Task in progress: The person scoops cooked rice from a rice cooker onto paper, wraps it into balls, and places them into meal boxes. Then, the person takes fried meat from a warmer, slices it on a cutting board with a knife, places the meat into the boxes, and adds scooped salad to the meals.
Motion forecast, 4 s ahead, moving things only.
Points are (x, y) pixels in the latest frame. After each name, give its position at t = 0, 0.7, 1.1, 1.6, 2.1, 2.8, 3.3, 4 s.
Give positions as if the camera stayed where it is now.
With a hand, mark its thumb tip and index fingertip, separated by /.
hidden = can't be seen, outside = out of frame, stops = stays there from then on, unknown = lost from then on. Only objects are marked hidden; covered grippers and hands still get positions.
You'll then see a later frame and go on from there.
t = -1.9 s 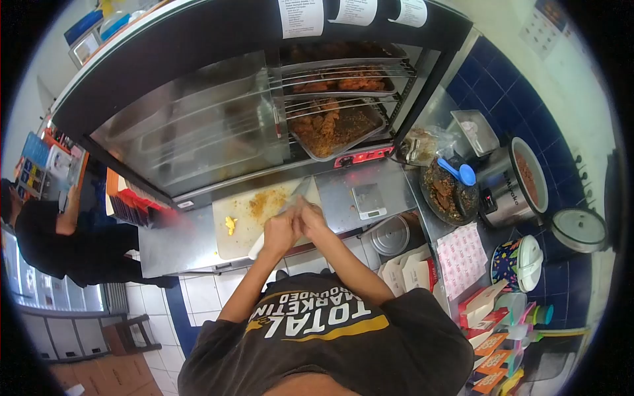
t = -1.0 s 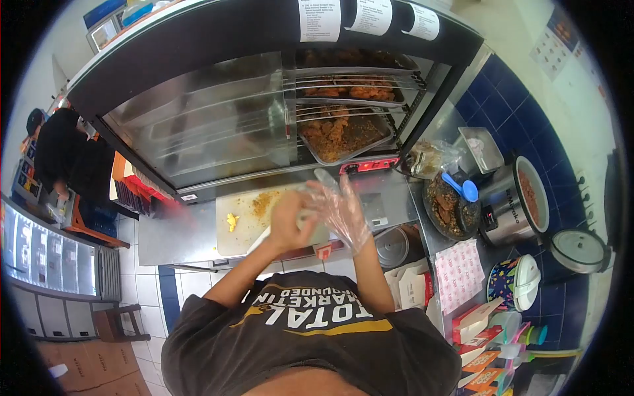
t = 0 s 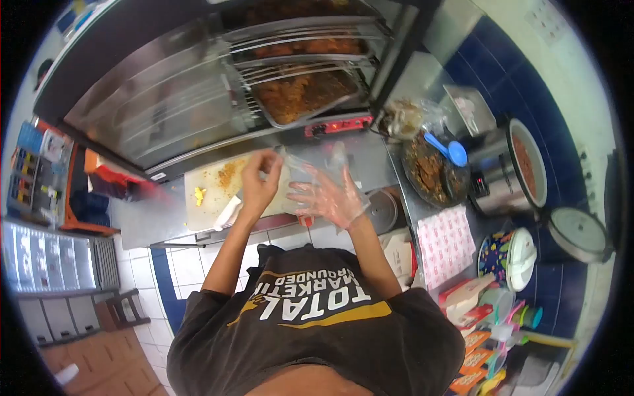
blue plastic rice scoop: (450, 150) (450, 150) (454, 150) (502, 138) (533, 170) (533, 189) (534, 179) (473, 228)
left hand: (283, 167)/(282, 168) (424, 244)/(426, 241) (442, 146)/(441, 142) (493, 131)/(492, 128) (528, 159)/(530, 157) (530, 179)/(529, 176) (532, 170)/(528, 168) (468, 225)/(464, 225)
right hand: (346, 162)/(306, 163) (450, 214)/(430, 197) (505, 250)/(498, 244) (511, 231)/(505, 228) (530, 201)/(534, 208) (528, 200)/(533, 209) (527, 212)/(530, 221) (461, 268)/(465, 272)

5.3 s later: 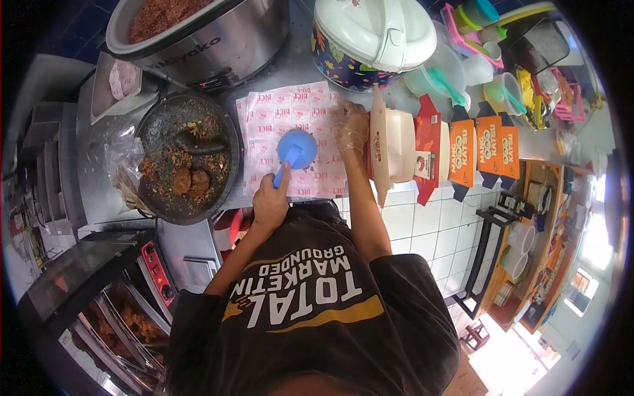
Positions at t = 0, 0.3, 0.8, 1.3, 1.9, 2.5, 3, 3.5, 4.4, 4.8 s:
blue plastic rice scoop: (292, 154) (291, 152) (291, 154) (289, 153) (293, 149) (151, 21) (137, 47) stops
pink printed rice wrapping paper: (295, 144) (295, 144) (295, 144) (293, 146) (292, 148) (291, 149) (293, 147) (294, 162) (302, 167) (298, 168)
left hand: (277, 189)/(286, 162) (276, 188)/(286, 161) (275, 188)/(286, 163) (275, 187)/(286, 162) (277, 186)/(281, 161) (136, 31)/(131, 21) (272, 120)/(276, 112) (272, 157)/(277, 150) (297, 191)/(295, 160) (281, 170)/(290, 161)
right hand: (342, 107)/(343, 103) (340, 110)/(339, 104) (337, 101)/(343, 93) (329, 107)/(328, 101) (332, 106)/(326, 96) (342, 107)/(334, 99) (336, 112)/(336, 105) (339, 145)/(336, 131) (327, 170)/(327, 164) (330, 175)/(339, 161)

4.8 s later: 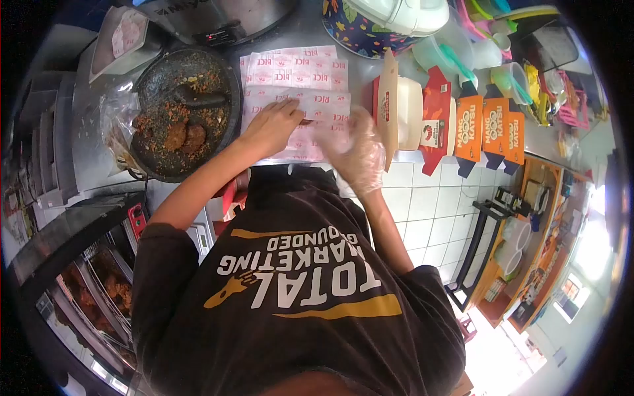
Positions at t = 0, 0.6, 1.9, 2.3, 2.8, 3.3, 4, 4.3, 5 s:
pink printed rice wrapping paper: (302, 123) (299, 109) (296, 101) (305, 115) (505, 190) (535, 145) hidden hidden hidden
left hand: (283, 124)/(293, 115) (278, 105)/(282, 95) (276, 106)/(280, 95) (280, 131)/(287, 102) (494, 203)/(511, 182) (507, 170)/(518, 154) (246, 140)/(215, 124) outside unknown
right hand: (337, 128)/(347, 114) (315, 108)/(317, 102) (318, 103)/(321, 102) (384, 122)/(379, 98) (536, 200)/(524, 176) (534, 150)/(538, 140) (538, 105)/(541, 90) (347, 41)/(350, 11) outside

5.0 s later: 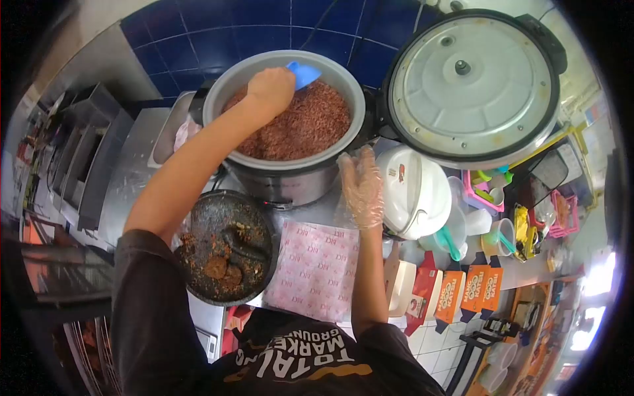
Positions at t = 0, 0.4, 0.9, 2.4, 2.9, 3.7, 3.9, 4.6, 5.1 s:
blue plastic rice scoop: (300, 75) (321, 100) (308, 119) (289, 266) (309, 271) (299, 156) (265, 116) (254, 126) (254, 126)
pink printed rice wrapping paper: (315, 270) (315, 270) (315, 270) (315, 270) (315, 270) (316, 272) (317, 274) (323, 279) (323, 280)
left hand: (282, 84)/(280, 82) (305, 108)/(300, 106) (313, 125)/(310, 125) (292, 290)/(289, 279) (299, 305)/(307, 284) (280, 212)/(273, 184) (262, 151)/(258, 127) (354, 258)/(352, 260) (354, 255)/(353, 262)
right hand: (350, 158)/(361, 151) (345, 157)/(350, 154) (354, 160)/(364, 152) (344, 307)/(346, 298) (354, 271)/(365, 264) (360, 261)/(363, 256) (362, 262)/(363, 257) (354, 267)/(355, 258) (355, 265)/(353, 259)

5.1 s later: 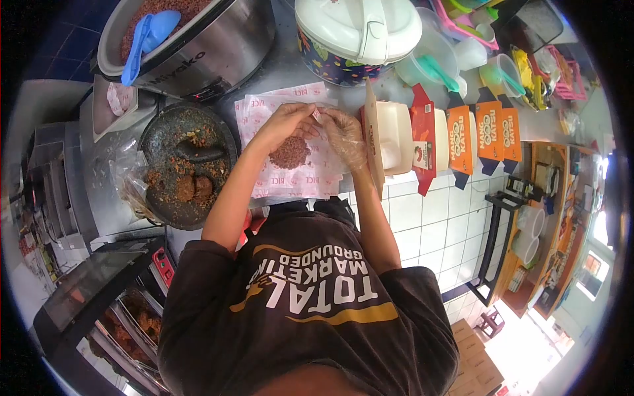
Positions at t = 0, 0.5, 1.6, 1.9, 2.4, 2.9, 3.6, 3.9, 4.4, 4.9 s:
pink printed rice wrapping paper: (294, 150) (295, 150) (289, 150) (290, 151) (291, 162) (293, 165) (290, 154) (292, 146) (287, 149) (289, 151)
left hand: (314, 106)/(318, 115) (313, 108)/(319, 116) (303, 112)/(306, 103) (276, 118)/(280, 112) (273, 154)/(289, 137) (287, 180)/(288, 151) (278, 152)/(280, 147) (269, 149)/(270, 142) (265, 149)/(266, 140) (267, 156)/(269, 144)
right hand: (322, 118)/(318, 113) (322, 116)/(318, 113) (328, 119)/(324, 109) (333, 125)/(329, 116) (334, 136)/(333, 129) (321, 172)/(322, 167) (310, 153)/(307, 151) (314, 140)/(314, 137) (311, 152)/(308, 145) (308, 146)/(310, 143)

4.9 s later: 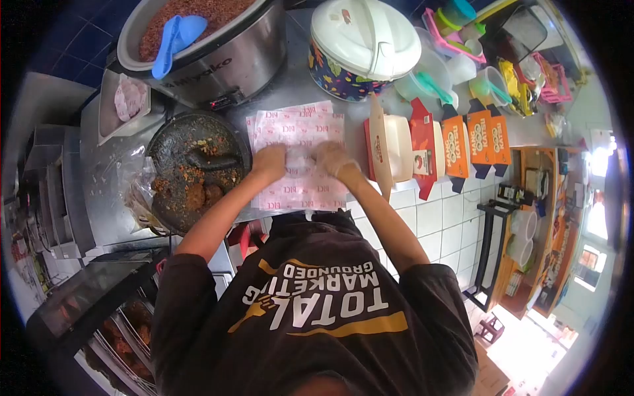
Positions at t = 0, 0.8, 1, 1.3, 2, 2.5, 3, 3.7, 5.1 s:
pink printed rice wrapping paper: (299, 161) (507, 189) (528, 201) (522, 149) hidden hidden hidden hidden hidden
white-handled kitchen knife: hidden hidden hidden hidden (241, 346) (241, 346) (241, 346) (241, 346) (240, 360)
left hand: (278, 165)/(280, 154) (499, 202)/(500, 197) (526, 202)/(532, 188) (518, 179)/(524, 159) (519, 184)/(517, 164) (422, 250)/(419, 249) (243, 363)/(240, 361) (264, 360)/(258, 365) (264, 375)/(261, 372)
right hand: (317, 157)/(318, 154) (514, 199)/(508, 178) (535, 204)/(522, 182) (521, 153)/(524, 141) (527, 181)/(518, 176) (453, 247)/(429, 243) (223, 366)/(211, 353) (100, 329)/(95, 319) (249, 348)/(238, 347)

